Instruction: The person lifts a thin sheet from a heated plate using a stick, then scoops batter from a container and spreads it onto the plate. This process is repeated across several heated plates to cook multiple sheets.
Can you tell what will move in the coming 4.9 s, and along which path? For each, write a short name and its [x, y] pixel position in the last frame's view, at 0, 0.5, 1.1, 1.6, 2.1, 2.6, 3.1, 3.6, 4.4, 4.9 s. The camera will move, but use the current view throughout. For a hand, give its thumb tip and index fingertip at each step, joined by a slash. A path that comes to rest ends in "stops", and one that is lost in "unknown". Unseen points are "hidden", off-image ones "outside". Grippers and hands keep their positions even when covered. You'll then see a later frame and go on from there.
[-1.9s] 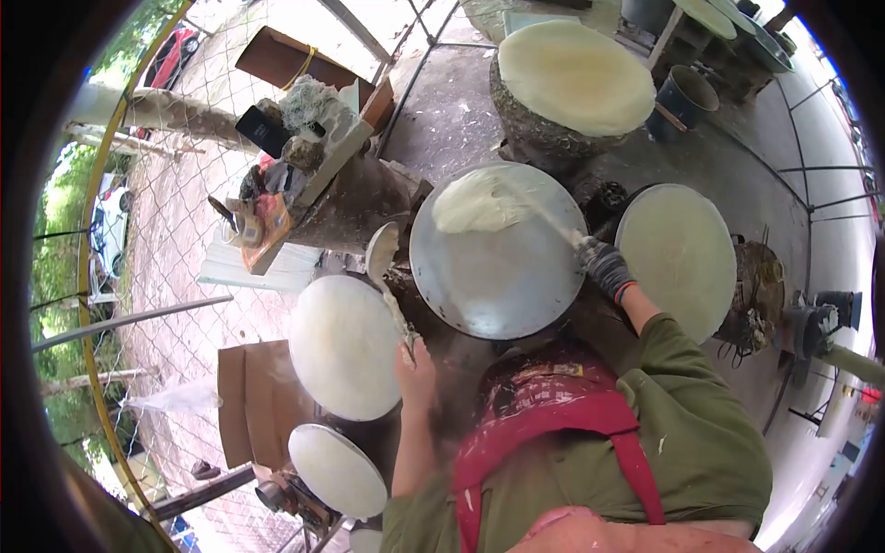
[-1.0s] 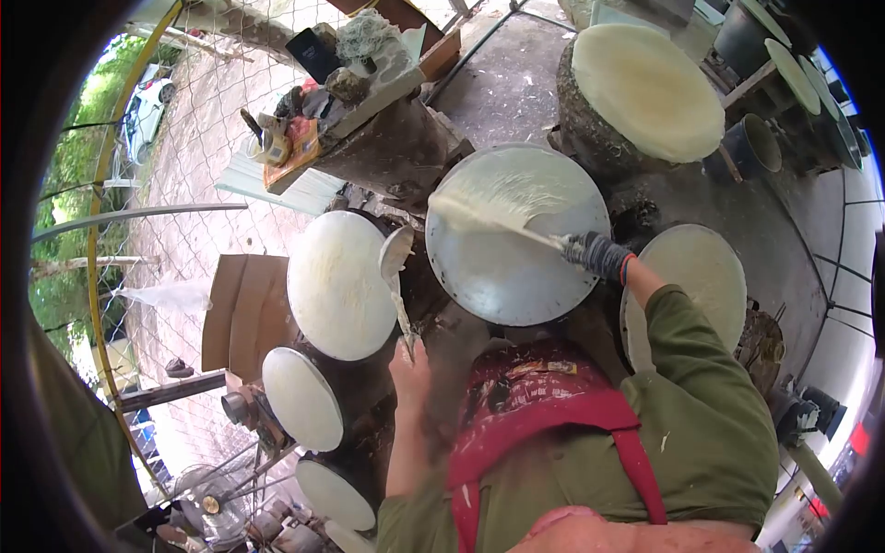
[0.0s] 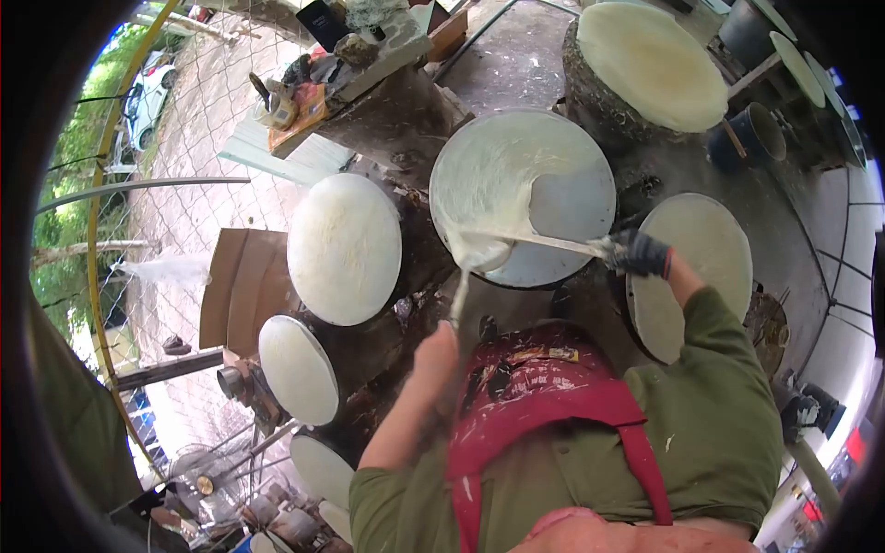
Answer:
metal ladle: [463, 281] [363, 285] [396, 320] [445, 306] [463, 301] [513, 232] [506, 223] [462, 236] [585, 368] [552, 262]
long wooden spreading stick: [536, 239] [463, 230] [565, 243] [580, 232] [547, 148] [606, 229] [559, 247] [567, 286] [648, 324] [679, 212]
left hand: [456, 332]/[446, 334] [379, 343]/[384, 344] [422, 368]/[427, 367] [471, 359]/[476, 359] [484, 357]/[489, 358] [522, 265]/[524, 278] [513, 235]/[515, 246] [448, 259]/[458, 270] [533, 385]/[559, 407] [506, 293]/[527, 307]
right hand: [605, 260]/[597, 252] [473, 278]/[477, 277] [568, 286]/[574, 286] [583, 279]/[588, 273] [577, 193]/[586, 176] [614, 265]/[608, 274] [569, 300]/[563, 304] [557, 295]/[554, 300] [625, 388]/[633, 371] [709, 300]/[716, 278]

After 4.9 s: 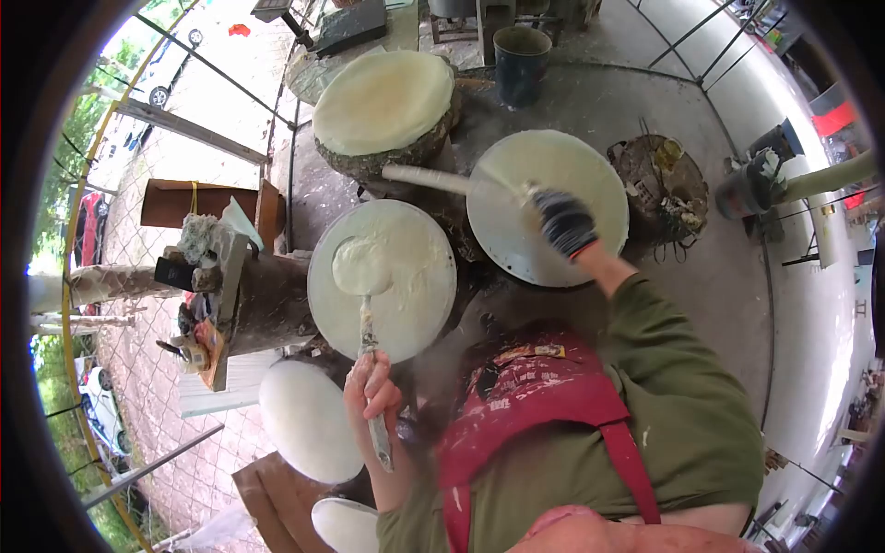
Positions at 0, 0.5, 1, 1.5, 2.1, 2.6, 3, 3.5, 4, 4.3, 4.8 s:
metal ladle: [366, 315] [324, 297] [293, 286] [393, 212] [564, 172] [484, 220] [476, 271] [510, 293] [527, 304] [503, 262] [571, 297]
long wooden spreading stick: [456, 184] [322, 43] [403, 40] [449, 44] [606, 159] [597, 172] [579, 181] [544, 196] [557, 174] [566, 210] [593, 232]
thin round cooked sheet: [548, 202] [474, 62] [349, 76] [383, 100] stops
left hand: [359, 359]/[378, 355] [324, 334]/[340, 333] [299, 321]/[315, 319] [410, 251]/[424, 249] [573, 204]/[557, 199] [517, 264]/[515, 268] [511, 306]/[510, 314] [551, 321]/[552, 326] [572, 329]/[571, 334] [538, 289]/[531, 297] [595, 340]/[590, 345]
right hand: [545, 206]/[533, 187] [398, 31]/[376, 23] [404, 51]/[412, 47] [457, 89]/[470, 69] [649, 215]/[649, 210] [615, 220]/[612, 219] [605, 212]/[601, 211] [602, 214]/[595, 212] [596, 177]/[593, 181] [608, 189]/[597, 189] [640, 208]/[632, 211]

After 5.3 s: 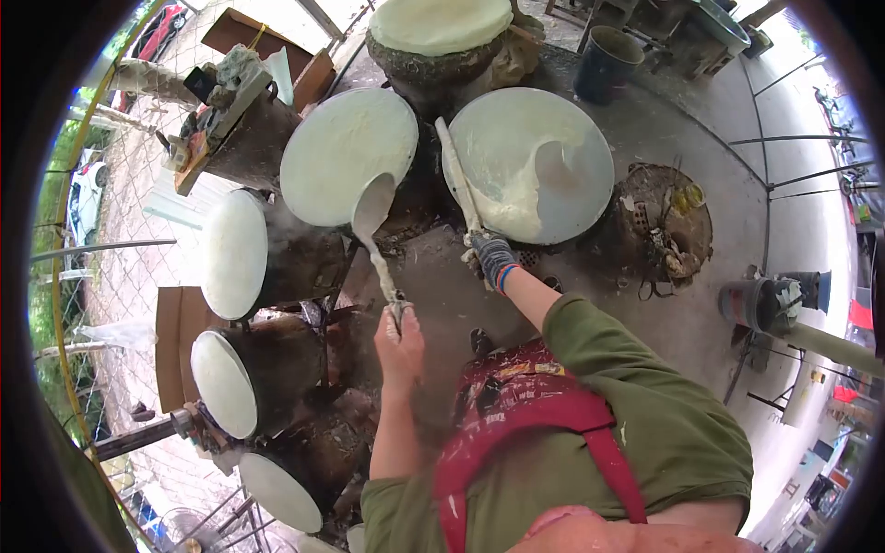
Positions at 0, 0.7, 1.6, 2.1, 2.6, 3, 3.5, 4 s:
metal ladle: [376, 257] [417, 314] [480, 315] [521, 252] [567, 178] [569, 202] [441, 350] outside
long wooden spreading stick: [459, 180] [575, 184] [563, 108] [601, 190] [570, 225] [584, 218] [597, 203] [278, 396]
left hand: [411, 314]/[414, 314] [456, 353]/[459, 352] [518, 352]/[520, 352] [549, 294]/[550, 297] [575, 189]/[576, 195] [572, 208]/[573, 210] [445, 386]/[468, 387] outside
right hand: [472, 230]/[471, 243] [589, 233]/[588, 240] [603, 142]/[604, 135] [633, 223]/[627, 227] [587, 254]/[580, 260] [605, 247]/[595, 252] [621, 267]/[620, 256] [316, 395]/[317, 379]

